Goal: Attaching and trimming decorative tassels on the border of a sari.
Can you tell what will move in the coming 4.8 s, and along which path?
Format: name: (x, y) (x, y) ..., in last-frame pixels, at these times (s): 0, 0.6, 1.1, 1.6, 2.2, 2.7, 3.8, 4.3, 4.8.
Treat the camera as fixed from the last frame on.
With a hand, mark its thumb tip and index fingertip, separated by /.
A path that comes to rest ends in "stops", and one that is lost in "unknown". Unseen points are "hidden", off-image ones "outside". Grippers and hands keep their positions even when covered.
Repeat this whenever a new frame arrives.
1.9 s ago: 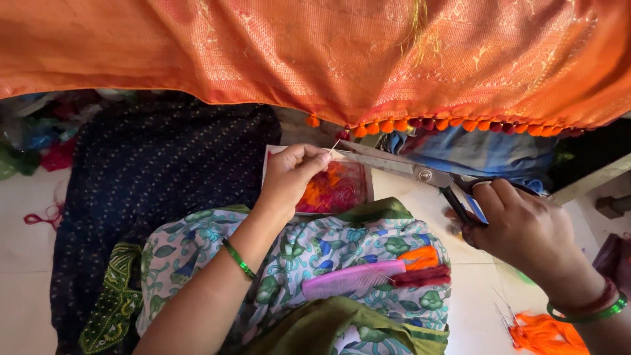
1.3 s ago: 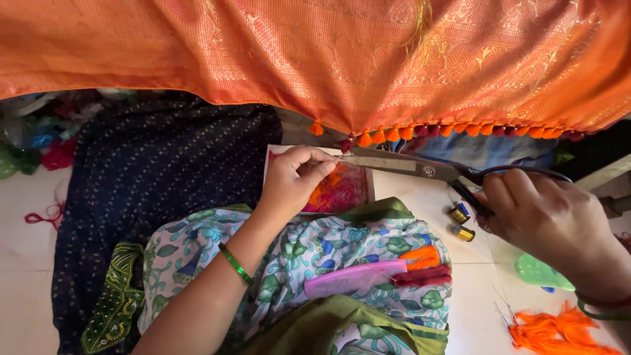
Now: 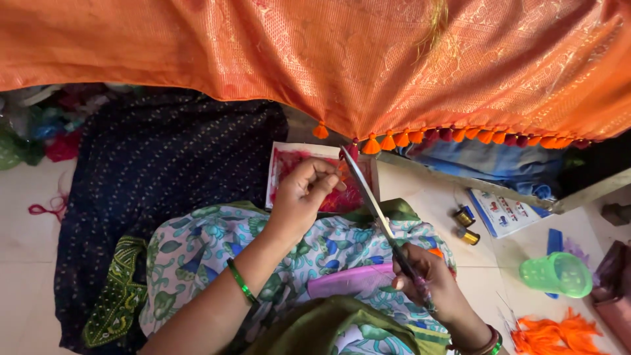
large black-handled scissors: (383, 223) (387, 228) (385, 231) (384, 229) (391, 244) (352, 290) (421, 317) stops
green plastic cup: (557, 274) (557, 274) (557, 274) (557, 274) (557, 274) (557, 274) (557, 274) (557, 274) (568, 260)
sewing needle: (336, 170) (337, 169) (336, 170) (335, 172) (322, 171) hidden (494, 267) hidden hidden
orange silk sari with tassels: (331, 61) (331, 61) (331, 61) (331, 61) (331, 61) (331, 61) (377, 89) (388, 97) (414, 96)
left hand: (334, 180)/(335, 177) (335, 181)/(334, 178) (334, 182)/(334, 177) (331, 184)/(332, 182) (317, 185)/(318, 185) (327, 212)/(330, 208) (331, 163)/(328, 142) (336, 161)/(331, 146) (357, 155)/(347, 123)
right hand: (391, 284)/(399, 274) (396, 288)/(402, 279) (390, 289)/(401, 281) (393, 290)/(401, 282) (394, 290)/(409, 289) (409, 299)/(403, 289) (513, 262)/(511, 258) (455, 295)/(458, 292) (580, 277)/(581, 277)

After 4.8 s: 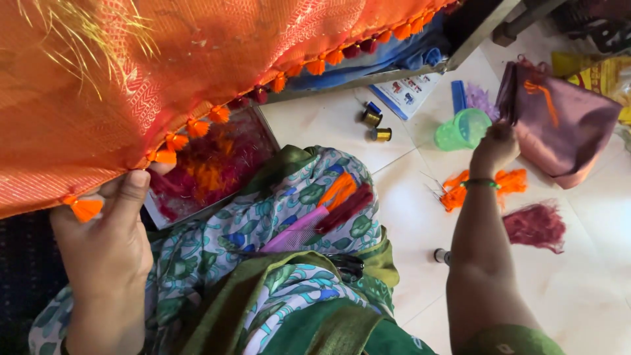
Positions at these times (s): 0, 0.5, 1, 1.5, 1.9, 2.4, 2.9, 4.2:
large black-handled scissors: (345, 264) (345, 264) (347, 259) (350, 254) (353, 158) (308, 141) (320, 138) (192, 167)
green plastic cup: (463, 130) (444, 143) (403, 180) stops
orange silk sari with tassels: (128, 74) (114, 78) (136, 69) (92, 64) (91, 63) (86, 59) (88, 52) (105, 47)
left hand: (146, 171)/(106, 139) (146, 167)/(88, 136) (140, 159)/(145, 152) (151, 147)/(168, 135) (173, 147)/(187, 136) (182, 154)/(197, 146) (159, 150)/(158, 138) (190, 162)/(204, 158)
right hand: (487, 131)/(488, 131) (439, 147)/(442, 146) (364, 241)/(357, 232) (396, 261)/(384, 258) (416, 180)/(418, 163) (391, 166)/(395, 132) (383, 175)/(385, 134) (282, 198)/(293, 144)

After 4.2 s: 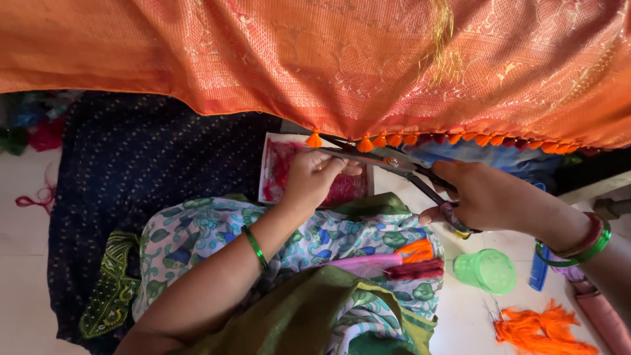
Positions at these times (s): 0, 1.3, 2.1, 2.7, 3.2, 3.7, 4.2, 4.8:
large black-handled scissors: (391, 163) (417, 309) stops
small maroon thread bundle with needle: (414, 270) (414, 270) (414, 270) (414, 270) (373, 249) (387, 222) (383, 232) (330, 238)
orange silk sari with tassels: (325, 59) (333, 59) (337, 84) (324, 50) stops
left hand: (342, 159)/(352, 162) (336, 132)/(342, 123) (340, 142)/(336, 131) (316, 181)/(318, 172) (363, 243)/(365, 224) (326, 233)/(312, 234) (351, 241)/(349, 243) (335, 231)/(337, 219)
right hand: (416, 220)/(441, 186) (385, 245)/(380, 235) (492, 253)/(493, 246) (361, 275)/(357, 260) (389, 247)/(384, 238) (474, 201)/(474, 198) (455, 206)/(454, 206) (341, 229)/(343, 224)

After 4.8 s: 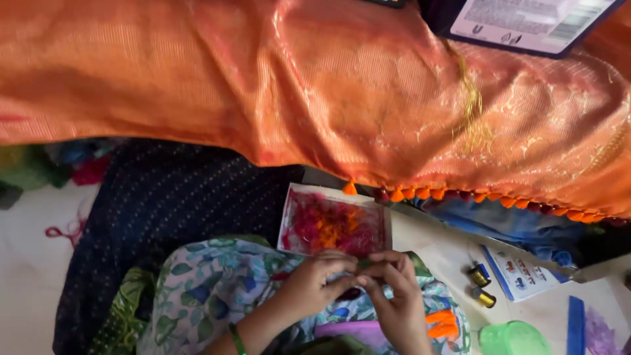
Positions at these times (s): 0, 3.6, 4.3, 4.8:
pink plastic comb: (353, 331) outside (462, 332) (452, 338)
small maroon thread bundle with needle: (350, 288) (447, 354) (444, 327) (440, 321)
left hand: (357, 282)/(359, 270) (428, 348)/(425, 352) (417, 318)/(415, 322) (411, 307)/(410, 311)
right hand: (362, 279)/(365, 275) outside outside/(476, 354) outside

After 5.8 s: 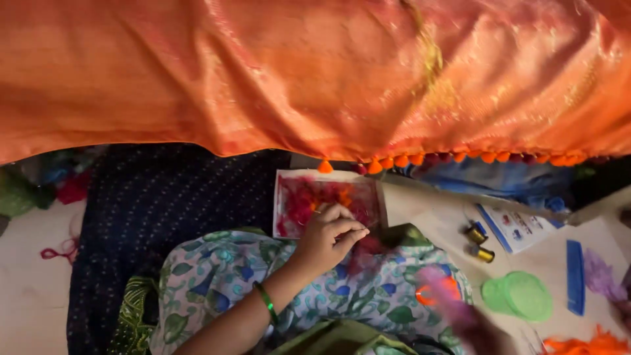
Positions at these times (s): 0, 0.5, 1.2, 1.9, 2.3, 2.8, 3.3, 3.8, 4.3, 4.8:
pink plastic comb: (444, 296) (367, 299) stops
small maroon thread bundle with needle: (365, 252) (347, 263) (313, 227) hidden hidden (343, 224) (338, 218) (350, 228) (430, 214) (400, 225)
left hand: (364, 233)/(359, 230) (360, 256)/(358, 249) (239, 220)/(249, 217) (253, 249)/(257, 246) (259, 251)/(261, 247) (342, 216)/(336, 211) (320, 204)/(321, 209) (370, 234)/(360, 197) (335, 241)/(331, 218) (326, 251)/(321, 252)
right hand: (466, 321)/(463, 303) (372, 253)/(367, 244) (364, 227)/(360, 222) (324, 225)/(315, 213) (342, 202)/(347, 198) (352, 224)/(354, 226) (352, 211)/(349, 201) (360, 217)/(361, 210) (453, 199)/(460, 195) (509, 192)/(510, 196)

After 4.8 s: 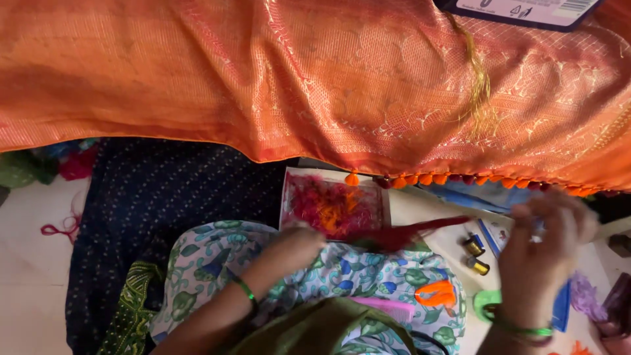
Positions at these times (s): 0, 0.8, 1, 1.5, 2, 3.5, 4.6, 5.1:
pink plastic comb: (377, 309) (377, 309) (377, 309) (377, 309) (377, 309) (390, 348) (483, 306) (511, 323)
small maroon thread bundle with needle: (409, 233) (377, 241) (362, 265) (423, 247) (423, 269) hidden (459, 290) (462, 302)
left hand: (328, 251)/(323, 252) (377, 243)/(376, 238) (388, 245)/(388, 253) (369, 276)/(365, 287) (362, 253)/(366, 240) (343, 258)/(346, 253) (445, 281)/(442, 283) (438, 291)/(438, 290)
right hand: (519, 212)/(520, 216) (392, 230)/(391, 225) (396, 219)/(399, 217) (539, 183)/(539, 190) (441, 240)/(431, 227) (370, 277)/(364, 248) (484, 314)/(474, 314) (482, 335)/(492, 326)

